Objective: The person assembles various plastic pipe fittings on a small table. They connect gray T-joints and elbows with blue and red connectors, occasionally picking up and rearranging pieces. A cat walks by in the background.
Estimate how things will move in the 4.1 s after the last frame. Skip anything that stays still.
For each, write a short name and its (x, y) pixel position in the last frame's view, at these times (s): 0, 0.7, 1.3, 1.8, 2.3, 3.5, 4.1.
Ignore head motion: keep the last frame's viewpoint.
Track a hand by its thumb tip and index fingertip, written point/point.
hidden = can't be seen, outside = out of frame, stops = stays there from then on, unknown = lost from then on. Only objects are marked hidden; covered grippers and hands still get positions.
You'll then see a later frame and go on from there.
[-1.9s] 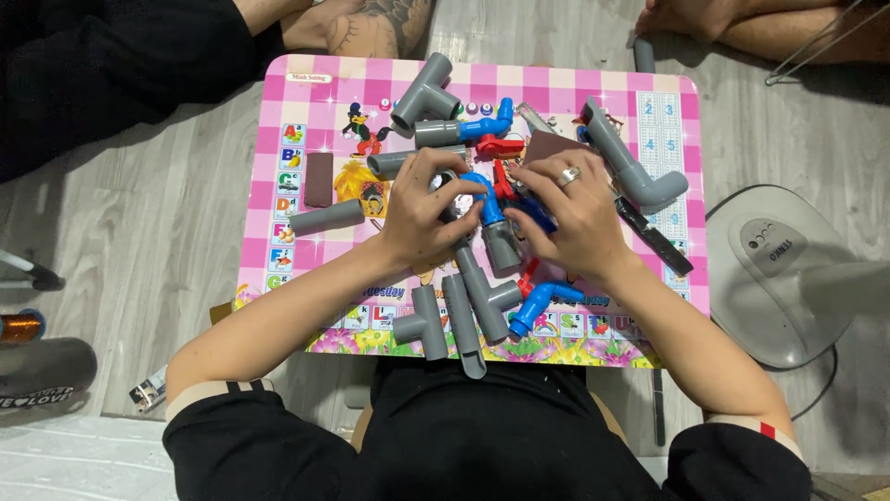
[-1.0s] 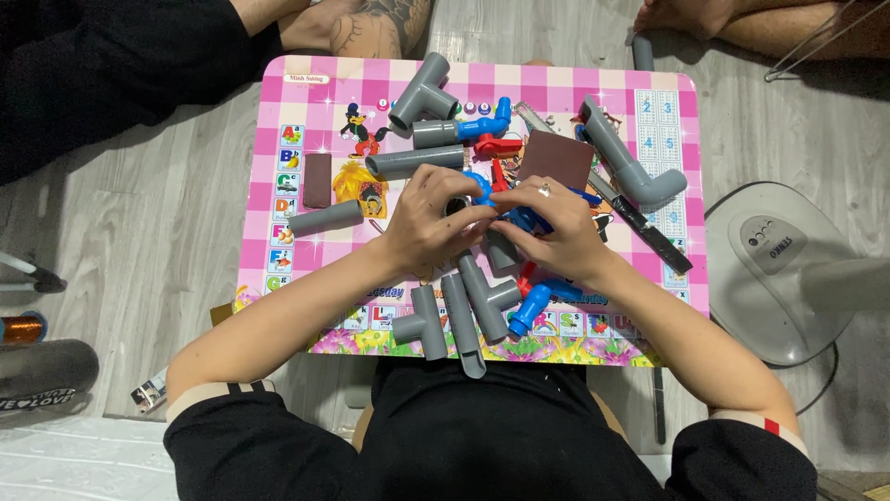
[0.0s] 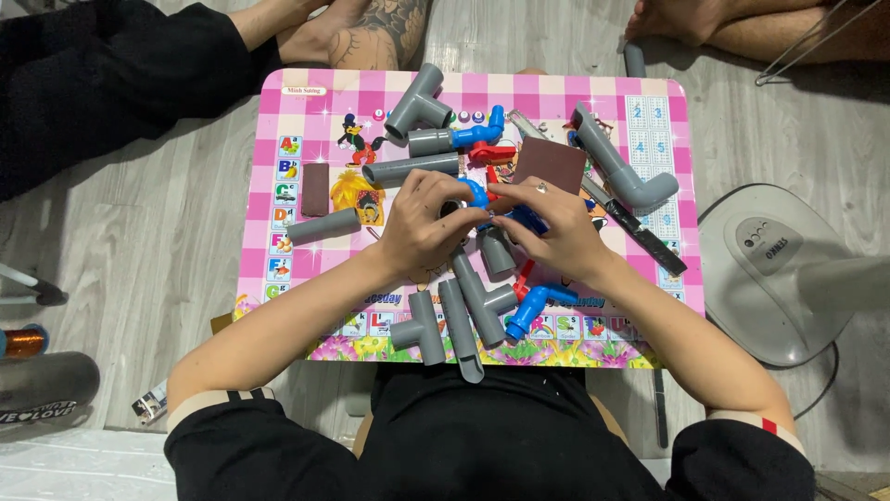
right hand: (498, 217)/(488, 187) (495, 218)/(487, 199) (496, 219)/(493, 194) (494, 228)/(492, 193) (495, 225)/(494, 191) (498, 221)/(486, 217) (497, 219)/(488, 215)

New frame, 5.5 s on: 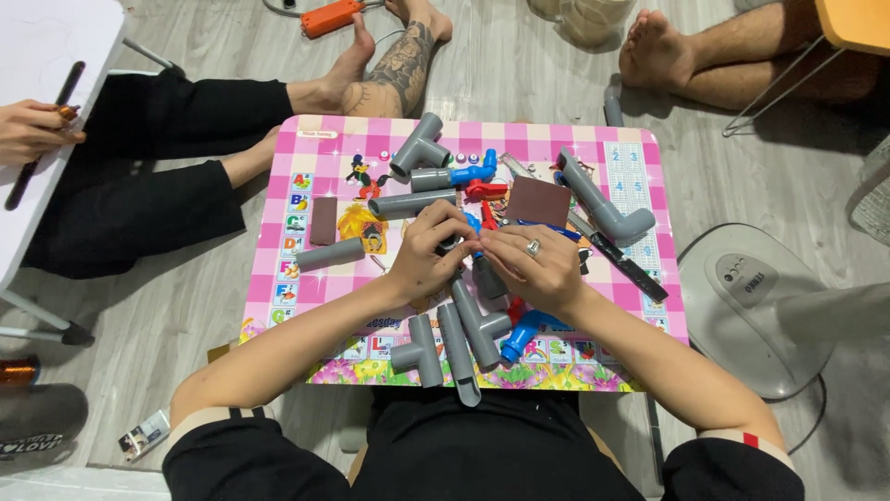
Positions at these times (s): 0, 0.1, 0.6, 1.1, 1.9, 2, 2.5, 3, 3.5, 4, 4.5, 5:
right hand: (490, 246)/(479, 238) (491, 246)/(481, 238) (489, 250)/(479, 252) (498, 249)/(487, 249) (502, 249)/(486, 253) (501, 250)/(483, 252) (494, 258)/(478, 256) (499, 254)/(480, 258) (496, 251)/(477, 251) (493, 248)/(483, 241) (492, 251)/(481, 250) (494, 251)/(481, 250)

